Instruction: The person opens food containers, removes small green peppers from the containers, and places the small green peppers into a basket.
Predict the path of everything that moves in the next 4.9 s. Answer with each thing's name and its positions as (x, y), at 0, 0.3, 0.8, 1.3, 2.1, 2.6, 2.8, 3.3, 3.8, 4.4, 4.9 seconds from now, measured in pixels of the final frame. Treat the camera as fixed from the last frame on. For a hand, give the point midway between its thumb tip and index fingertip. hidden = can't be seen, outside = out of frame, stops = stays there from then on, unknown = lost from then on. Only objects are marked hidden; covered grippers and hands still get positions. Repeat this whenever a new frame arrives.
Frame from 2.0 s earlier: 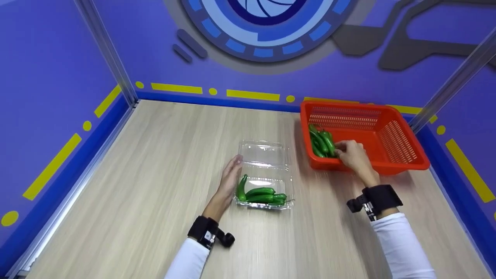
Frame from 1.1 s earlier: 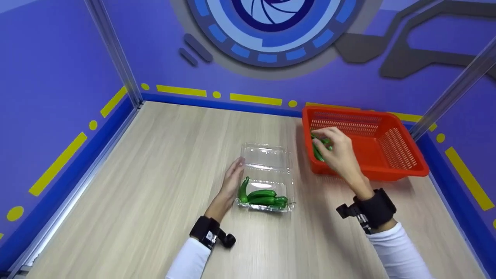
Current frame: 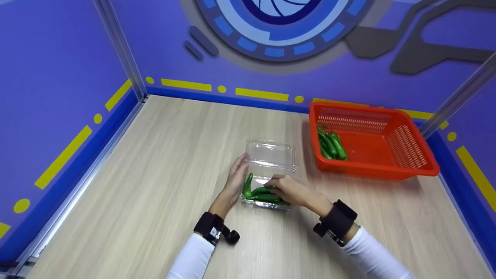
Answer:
small green pepper: (262, 190) (264, 187) (270, 177) (275, 171) (288, 164) (296, 151) (302, 145) (317, 134) (329, 129) (346, 130) (354, 129)
right hand: (271, 192) (273, 189) (279, 179) (284, 174) (297, 168) (306, 159) (311, 153) (324, 144) (333, 140) (348, 139) (356, 136)

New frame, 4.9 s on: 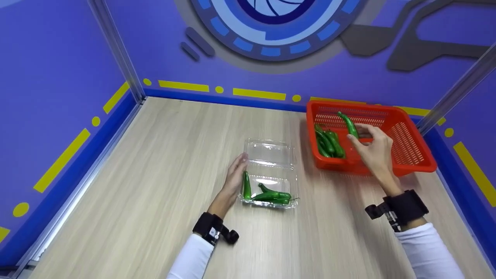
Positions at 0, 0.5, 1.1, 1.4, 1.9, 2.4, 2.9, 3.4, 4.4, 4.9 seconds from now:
small green pepper: (350, 126) (352, 135) (352, 138) (351, 138) (349, 142) (358, 145) (369, 153) stops
right hand: (353, 134) (355, 140) (355, 145) (355, 145) (356, 148) (353, 148) (328, 140) (286, 165) (273, 199) (280, 192)

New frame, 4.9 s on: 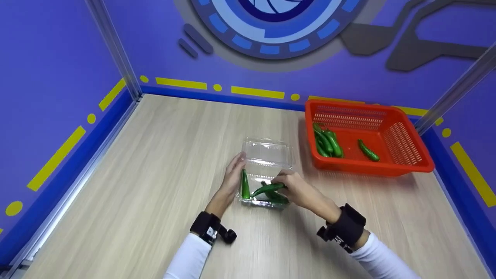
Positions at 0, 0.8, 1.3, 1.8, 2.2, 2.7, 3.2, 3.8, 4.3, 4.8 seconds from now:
small green pepper: (269, 188) (285, 158) (290, 156) (294, 150) (297, 150) (305, 145) (311, 140) (326, 129) (339, 123) (347, 123)
right hand: (278, 191) (294, 164) (301, 161) (305, 158) (307, 159) (316, 159) (322, 155) (336, 144) (347, 140) (355, 138)

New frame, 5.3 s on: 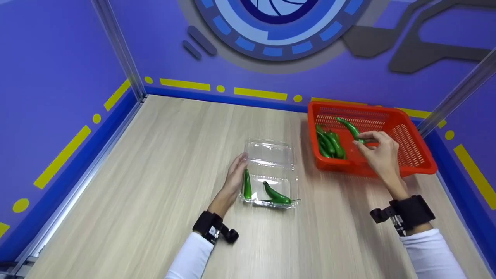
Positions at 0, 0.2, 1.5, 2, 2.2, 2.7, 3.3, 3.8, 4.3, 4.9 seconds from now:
small green pepper: (351, 129) (353, 129) (353, 138) (351, 141) (350, 142) (348, 152) (352, 154) (356, 155) stops
right hand: (359, 142) (360, 143) (358, 149) (356, 150) (355, 151) (354, 151) (337, 144) (294, 154) (278, 204) (277, 205)

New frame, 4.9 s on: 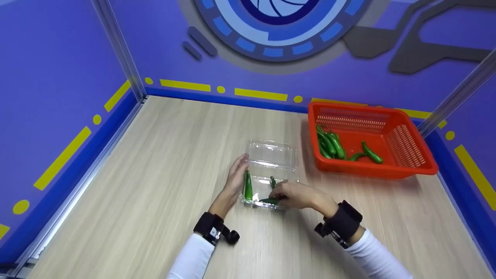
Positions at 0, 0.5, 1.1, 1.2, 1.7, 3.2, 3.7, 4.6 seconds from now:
small green pepper: (273, 201) (273, 185) (278, 177) (277, 176) (280, 172) (294, 154) (301, 146) hidden
right hand: (278, 206) (279, 190) (283, 181) (283, 181) (285, 177) (302, 158) (312, 153) unknown

